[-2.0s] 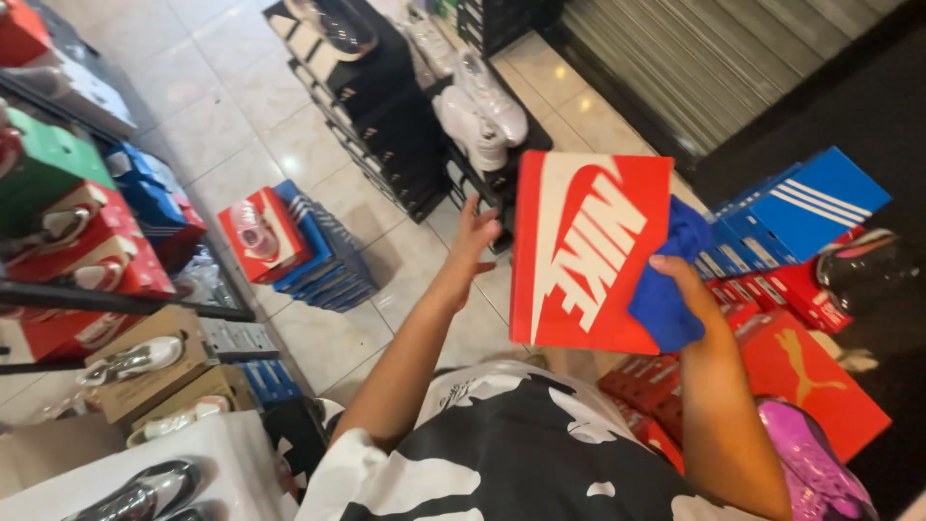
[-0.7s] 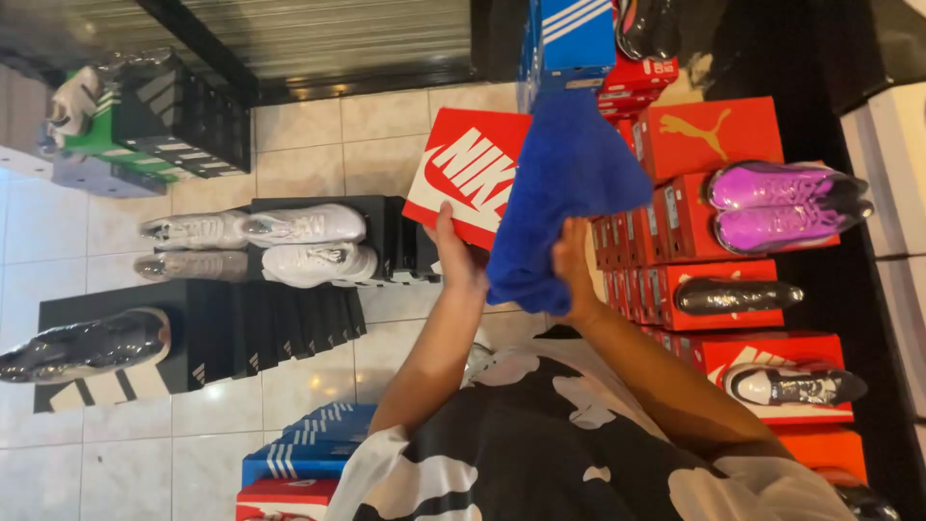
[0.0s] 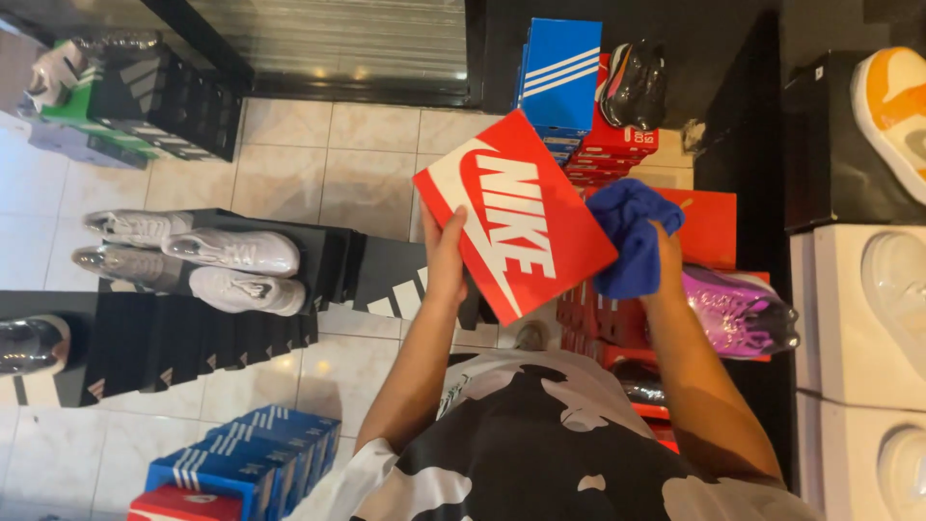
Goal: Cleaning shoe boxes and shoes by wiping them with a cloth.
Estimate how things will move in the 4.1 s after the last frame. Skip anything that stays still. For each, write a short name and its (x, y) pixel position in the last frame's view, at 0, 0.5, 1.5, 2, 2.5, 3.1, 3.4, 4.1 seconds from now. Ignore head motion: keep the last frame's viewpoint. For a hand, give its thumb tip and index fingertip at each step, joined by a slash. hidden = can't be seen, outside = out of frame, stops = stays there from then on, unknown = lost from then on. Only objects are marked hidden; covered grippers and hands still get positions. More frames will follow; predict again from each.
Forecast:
red Nike shoe box: (514, 217) (586, 173) (572, 83) (563, 61) (567, 37) (564, 43) (563, 36) (561, 25)
blue cloth: (631, 236) (625, 278) (595, 135) (578, 127) (592, 152) (559, 130) (558, 125) (569, 103)
left hand: (469, 199)/(421, 185) (508, 158)/(504, 142) (538, 84)/(529, 87) (530, 57)/(524, 66) (529, 53)/(525, 56) (530, 45)/(528, 56) (534, 29)/(532, 43) (530, 44)/(519, 46)
right hand: (635, 225)/(633, 224) (640, 213)/(623, 211) (590, 112)/(603, 112) (592, 106)/(594, 107) (575, 129)/(599, 131) (561, 112)/(573, 112) (559, 107)/(571, 105) (577, 85)/(597, 73)

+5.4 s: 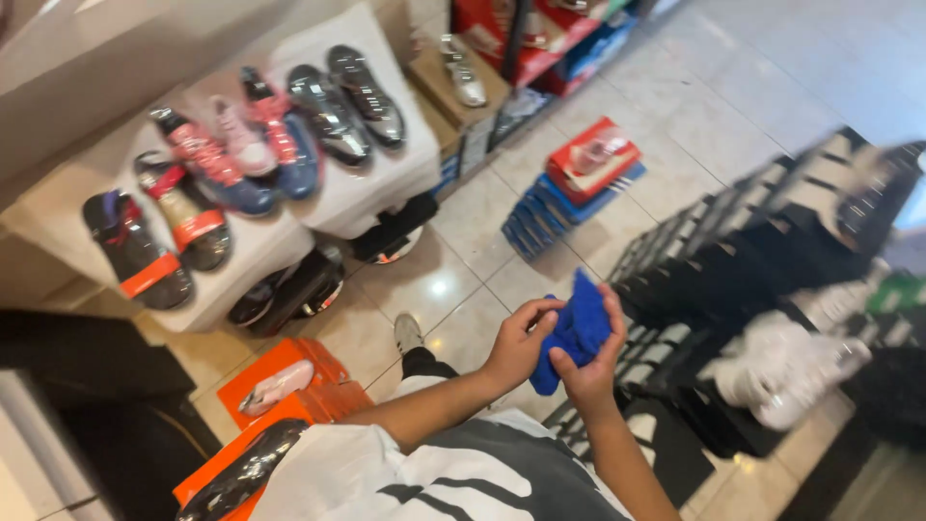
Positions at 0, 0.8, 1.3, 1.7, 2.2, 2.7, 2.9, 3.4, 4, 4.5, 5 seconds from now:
blue cloth: (574, 333) (319, 134) (347, 115) (409, 99) (441, 89) (440, 47) (479, 36) (484, 36) (420, 151) (342, 352) outside
pale pink sneaker with dark swoosh: (243, 137) (221, 103) outside outside outside outside outside outside (252, 117) outside outside
left hand: (555, 313)/(564, 299) (306, 158)/(262, 148) (291, 158)/(274, 126) (375, 104)/(392, 88) (391, 76)/(404, 51) (434, 104)/(406, 48) (445, 112)/(429, 51) (447, 113)/(402, 74) (352, 202)/(334, 190) (293, 468)/(257, 449) outside
right hand: (551, 343)/(610, 296) (309, 126)/(318, 104) (341, 171)/(333, 77) (401, 140)/(399, 74) (418, 88)/(460, 37) (404, 105)/(404, 45) (447, 73)/(452, 13) (468, 55)/(461, 32) (402, 134)/(379, 141) (360, 371)/(328, 363) outside

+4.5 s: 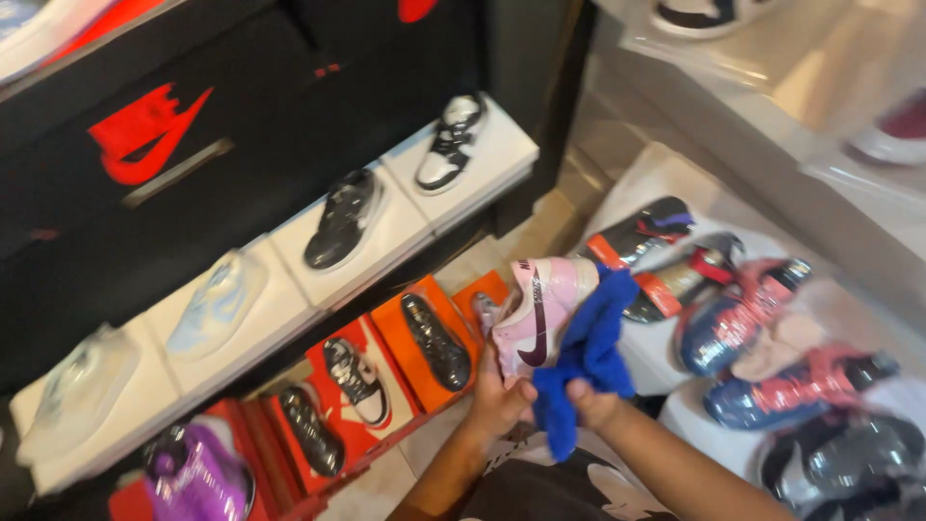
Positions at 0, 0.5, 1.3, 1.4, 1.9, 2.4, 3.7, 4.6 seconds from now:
blue cloth: (586, 359) (376, 343) (168, 222) (198, 199) (167, 180) (223, 209) (279, 344) outside
pale pink sneaker with dark swoosh: (541, 311) (281, 381) (152, 245) (162, 229) (181, 243) (207, 279) (121, 401) outside
left hand: (528, 393)/(507, 308) (319, 395)/(313, 377) (215, 252)/(160, 270) (228, 243)/(172, 251) (221, 253)/(189, 258) (247, 285)/(210, 288) (180, 395)/(157, 443) outside
right hand: (570, 382)/(569, 339) (386, 364)/(353, 349) (197, 231)/(144, 186) (206, 203)/(158, 179) (185, 211)/(153, 196) (174, 206)/(177, 212) (285, 278)/(279, 285) outside

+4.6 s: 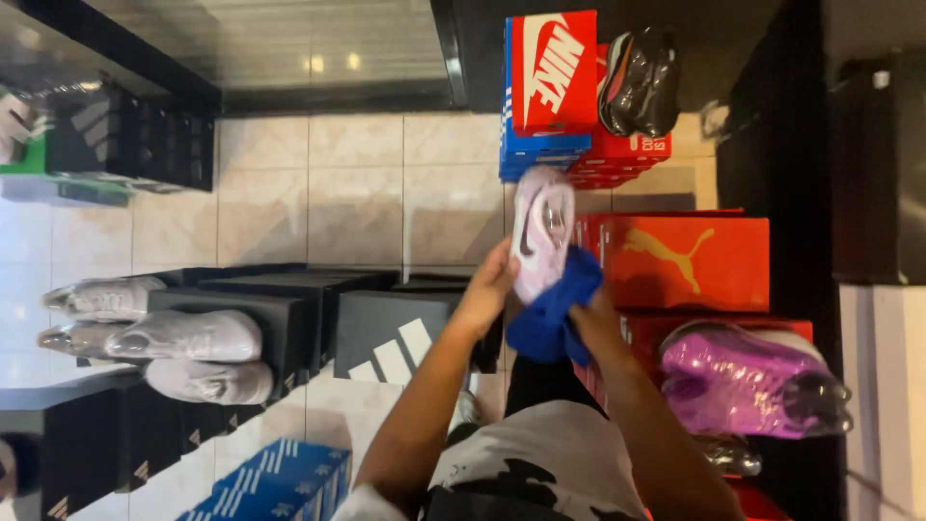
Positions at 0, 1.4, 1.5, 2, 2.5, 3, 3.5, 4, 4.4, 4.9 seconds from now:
blue cloth: (557, 311) (530, 231) (533, 221) (527, 249) (415, 353) (399, 480) outside outside outside outside
pale pink sneaker with dark swoosh: (541, 234) (527, 116) (526, 115) (572, 93) (572, 93) (572, 93) hidden hidden hidden hidden
left hand: (516, 258)/(515, 235) (531, 151)/(510, 126) (531, 150)/(509, 124) (521, 269)/(511, 229) (429, 372)/(427, 366) (368, 520)/(368, 506) outside outside outside outside
right hand: (560, 295)/(560, 291) (519, 196)/(538, 164) (519, 193)/(538, 160) (544, 216)/(542, 210) (455, 383)/(439, 324) (403, 466)/(398, 453) outside outside outside outside

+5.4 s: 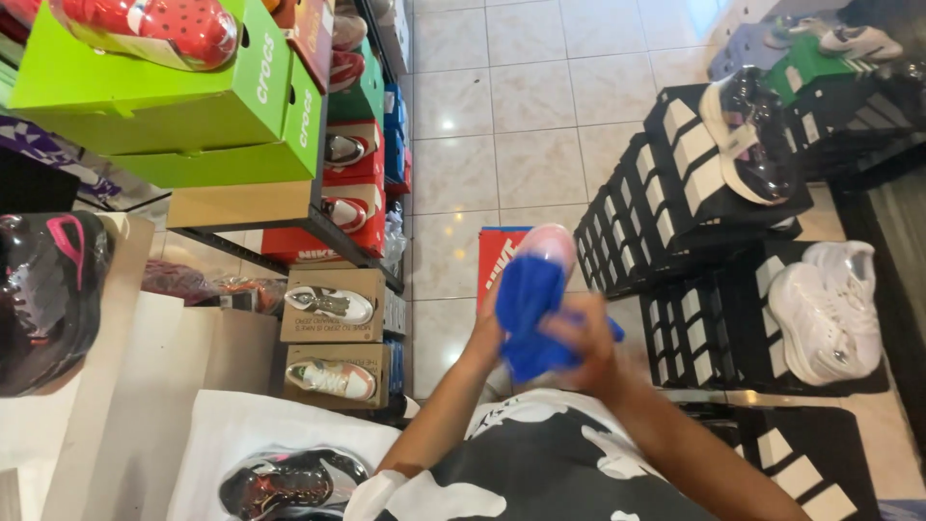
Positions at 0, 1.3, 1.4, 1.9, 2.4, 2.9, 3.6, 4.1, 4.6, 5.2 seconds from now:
blue cloth: (538, 318) (738, 262) (739, 248) (760, 279) (726, 305) (663, 340) (703, 342) (683, 317) (698, 307) (688, 320)
pink sneaker with hot pink swoosh: (535, 278) (636, 306) (646, 318) (625, 327) (617, 295) (572, 292) (597, 314) (586, 265) (609, 286) (615, 270)
left hand: (524, 301)/(526, 270) (674, 347)/(663, 293) (699, 369)/(695, 317) (647, 353)/(657, 305) (673, 380)/(636, 284) (597, 332)/(587, 287) (624, 339)/(614, 298) (641, 315)/(600, 262) (628, 325)/(613, 266) (655, 343)/(647, 285)
right hand: (550, 365)/(545, 322) (720, 280)/(716, 267) (737, 271)/(749, 246) (776, 300)/(774, 286) (701, 346)/(726, 319) (675, 373)/(694, 340) (688, 389)/(739, 328) (668, 357)/(672, 314) (671, 354)/(666, 336) (660, 372)/(682, 307)

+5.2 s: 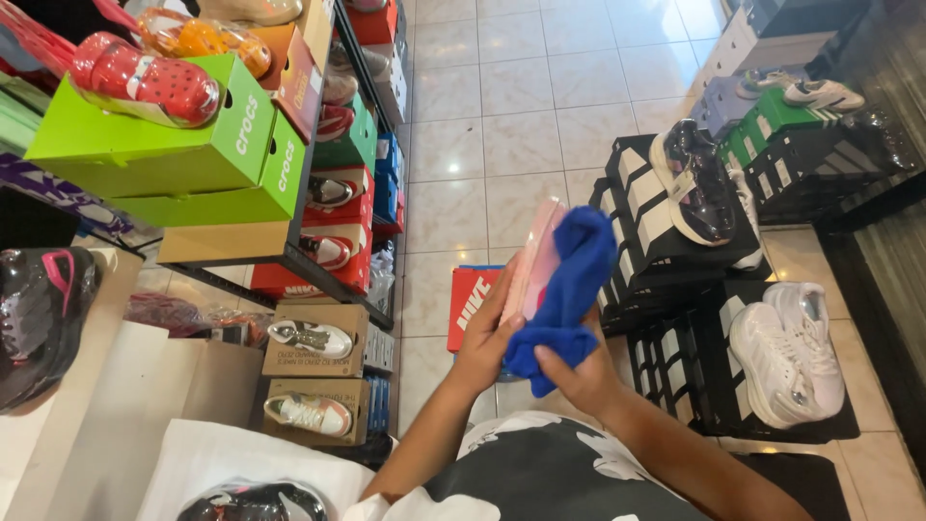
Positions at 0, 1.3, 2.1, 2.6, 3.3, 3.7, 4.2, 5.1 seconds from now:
blue cloth: (564, 301) (625, 279) (585, 272) (599, 289) (573, 311) (577, 320) (579, 308) (573, 311)
pink sneaker with hot pink swoosh: (535, 272) (565, 295) (535, 328) (557, 345) (525, 333) (553, 275) (544, 287) (539, 397)
left hand: (523, 316)/(515, 266) (535, 346)/(524, 285) (516, 334)/(519, 293) (530, 317)/(544, 303) (523, 346)/(524, 306) (546, 315)/(525, 280) (518, 300)/(515, 270) (539, 409)/(537, 356)
right hand: (540, 347)/(561, 291) (633, 293)/(636, 280) (611, 277)/(588, 246) (635, 271)/(554, 245) (570, 302)/(563, 285) (572, 321)/(562, 306) (578, 332)/(582, 308) (587, 311)/(580, 290)

